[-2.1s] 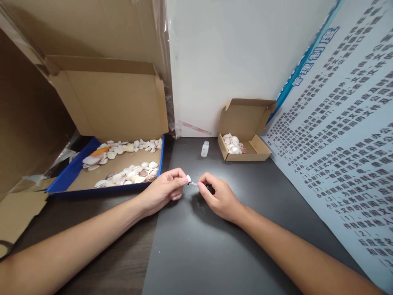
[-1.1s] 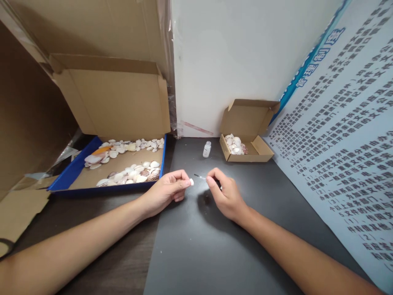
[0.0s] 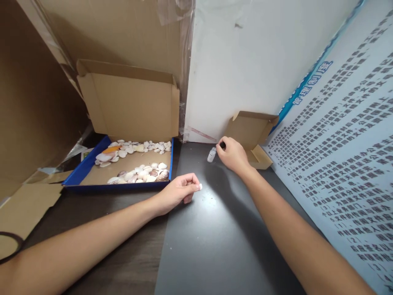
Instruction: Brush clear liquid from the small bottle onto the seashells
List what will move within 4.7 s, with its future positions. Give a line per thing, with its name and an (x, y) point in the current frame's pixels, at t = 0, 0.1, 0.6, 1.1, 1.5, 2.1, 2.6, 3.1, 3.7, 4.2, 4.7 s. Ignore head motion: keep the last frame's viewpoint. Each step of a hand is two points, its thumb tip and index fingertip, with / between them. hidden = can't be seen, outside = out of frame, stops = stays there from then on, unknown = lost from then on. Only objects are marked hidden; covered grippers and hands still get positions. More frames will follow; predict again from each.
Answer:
black bottle cap with applicator brush: (221, 145) (222, 144) (221, 144) (222, 143) (229, 163) (215, 186) (213, 186) (215, 185) (217, 187) (214, 187) (212, 190)
left hand: (204, 186)/(196, 189) (204, 187)/(196, 190) (204, 188)/(197, 191) (204, 188)/(197, 191) (203, 183)/(196, 187) (204, 184)/(197, 188) (200, 182)/(195, 187) (201, 184)/(194, 188) (204, 185)/(197, 189) (200, 181)/(191, 187) (201, 178)/(194, 183)
right hand: (219, 145)/(218, 147) (219, 144)/(218, 146) (216, 144)/(217, 147) (217, 142)/(219, 141) (227, 156)/(229, 164) (214, 187)/(218, 190) (213, 188)/(217, 191) (213, 187)/(217, 191) (213, 188)/(216, 192) (213, 187)/(214, 192) (209, 192)/(209, 199)

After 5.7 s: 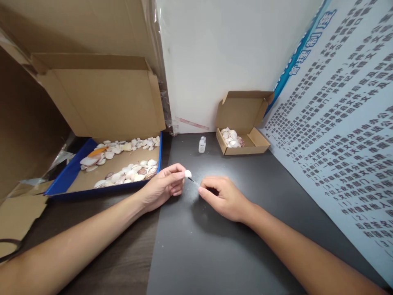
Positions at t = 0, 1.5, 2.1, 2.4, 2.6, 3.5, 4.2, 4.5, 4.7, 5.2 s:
small white seashell: (188, 174) (189, 177) (190, 177) (191, 177) (190, 178) (191, 181) (192, 184) (193, 183) (190, 178) (190, 179)
left hand: (187, 173)/(183, 178) (191, 179)/(186, 181) (191, 181)/(183, 182) (192, 180)/(185, 182) (192, 180)/(187, 183) (193, 181)/(188, 184) (195, 187)/(190, 187) (195, 187)/(190, 186) (191, 184)/(186, 183) (192, 183)/(185, 184)
right hand: (200, 188)/(212, 198) (201, 187)/(215, 196) (203, 184)/(217, 194) stops

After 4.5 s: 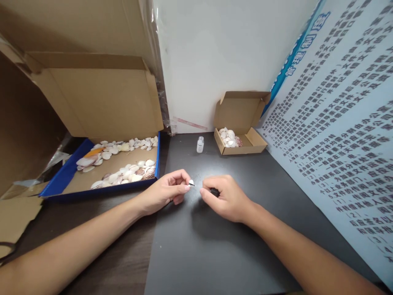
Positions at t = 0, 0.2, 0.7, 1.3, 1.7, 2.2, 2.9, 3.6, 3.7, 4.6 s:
small white seashell: (191, 183) (188, 178) (188, 179) (187, 175) (186, 174) (186, 176) (187, 177) (186, 176) (186, 176) (187, 180)
black bottle cap with applicator brush: (204, 189) (206, 184) (204, 181) (201, 187) stops
left hand: (192, 187)/(188, 186) (189, 184)/(184, 183) (189, 183)/(183, 184) (189, 178)/(181, 180) (189, 177)/(181, 180) (189, 178)/(180, 180) (190, 180)/(181, 182) (188, 178)/(181, 180) (188, 179)/(181, 181) (188, 184)/(182, 184)
right hand: (203, 188)/(218, 195) (203, 187)/(218, 195) (201, 184)/(216, 193) (198, 189)/(208, 203) (197, 190)/(207, 205) (198, 189)/(209, 202) (197, 190)/(209, 203) (198, 191)/(213, 203) (198, 189)/(212, 201) (198, 188)/(215, 197)

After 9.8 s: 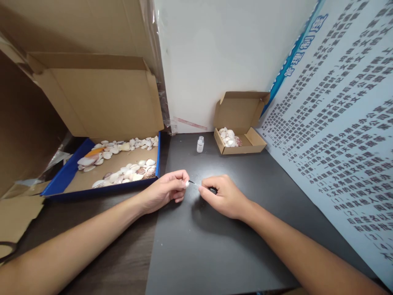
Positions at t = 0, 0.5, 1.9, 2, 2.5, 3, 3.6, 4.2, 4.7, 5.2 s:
black bottle cap with applicator brush: (203, 186) (202, 185) (202, 191) (201, 190) (200, 193) (202, 184) (201, 187) (202, 186) (201, 189) (203, 182)

